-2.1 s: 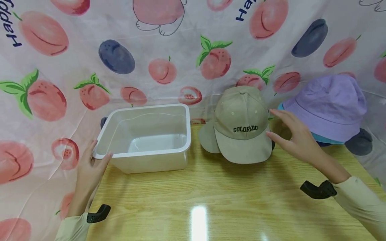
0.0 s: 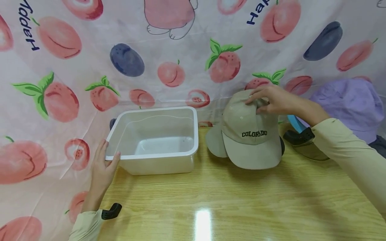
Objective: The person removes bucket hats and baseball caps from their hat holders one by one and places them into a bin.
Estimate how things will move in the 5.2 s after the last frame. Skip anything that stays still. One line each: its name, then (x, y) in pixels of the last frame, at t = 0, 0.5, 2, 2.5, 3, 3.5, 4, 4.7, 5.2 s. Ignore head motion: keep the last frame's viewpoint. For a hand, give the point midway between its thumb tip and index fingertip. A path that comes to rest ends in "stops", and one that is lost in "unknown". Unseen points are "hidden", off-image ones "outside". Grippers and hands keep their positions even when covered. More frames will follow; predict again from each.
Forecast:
beige COLORADO baseball cap: (252, 129) (251, 128) (235, 112) (220, 113) (207, 111) (189, 111) (175, 118) (158, 128) (153, 134)
right hand: (252, 108) (255, 101) (246, 75) (230, 76) (218, 75) (202, 76) (191, 88) (172, 99) (165, 108)

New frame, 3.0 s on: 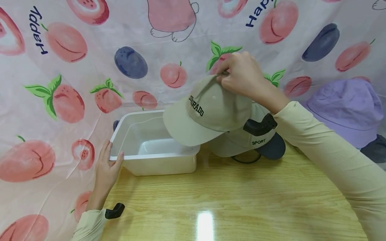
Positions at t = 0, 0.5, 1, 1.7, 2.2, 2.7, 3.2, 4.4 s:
beige COLORADO baseball cap: (209, 110) (192, 110) (178, 117) (162, 127) (157, 133) (156, 137) (156, 141) (164, 145)
right hand: (219, 75) (204, 76) (193, 88) (175, 99) (168, 108) (162, 116) (164, 124) (174, 137)

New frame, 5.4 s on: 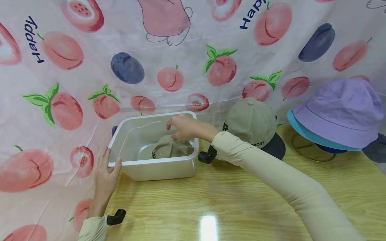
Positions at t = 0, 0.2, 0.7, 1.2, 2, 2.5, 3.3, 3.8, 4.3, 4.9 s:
beige SPORT baseball cap: (249, 123) (249, 123) (249, 123) (249, 123) (249, 123) (249, 123) (249, 123) (245, 132) (246, 127) (246, 127)
right hand: (171, 134) (172, 132) (182, 127) (193, 123) (209, 120) (218, 117) (239, 115) (247, 114) (245, 111) (246, 108)

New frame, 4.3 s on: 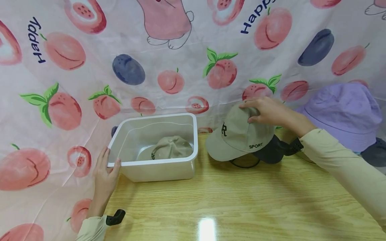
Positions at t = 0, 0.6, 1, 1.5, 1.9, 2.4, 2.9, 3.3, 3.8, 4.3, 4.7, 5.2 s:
beige SPORT baseball cap: (242, 132) (243, 132) (243, 129) (243, 122) (241, 116) (240, 108) (235, 105) (225, 103) (212, 103) (194, 109) (180, 112) (168, 116)
right hand: (245, 114) (245, 112) (244, 107) (246, 97) (248, 90) (250, 80) (245, 75) (234, 73) (220, 71) (203, 77) (190, 81) (177, 88)

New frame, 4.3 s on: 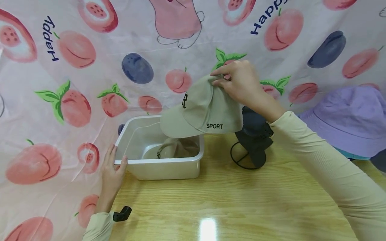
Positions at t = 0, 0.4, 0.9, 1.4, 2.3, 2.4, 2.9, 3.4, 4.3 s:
beige SPORT baseball cap: (205, 109) (191, 112) (178, 116) (173, 119) (167, 131) (167, 132) (169, 138) (169, 141) (170, 144)
right hand: (212, 78) (200, 81) (186, 88) (181, 92) (172, 106) (172, 108) (171, 114) (172, 122) (176, 125)

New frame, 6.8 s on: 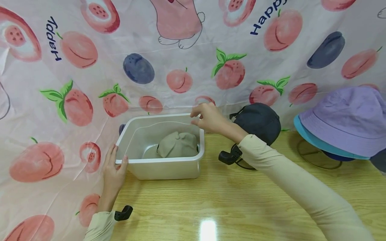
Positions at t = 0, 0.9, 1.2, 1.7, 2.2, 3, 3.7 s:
right hand: (192, 120) (207, 115) (213, 115) (224, 115) (236, 112) (250, 110) (259, 114)

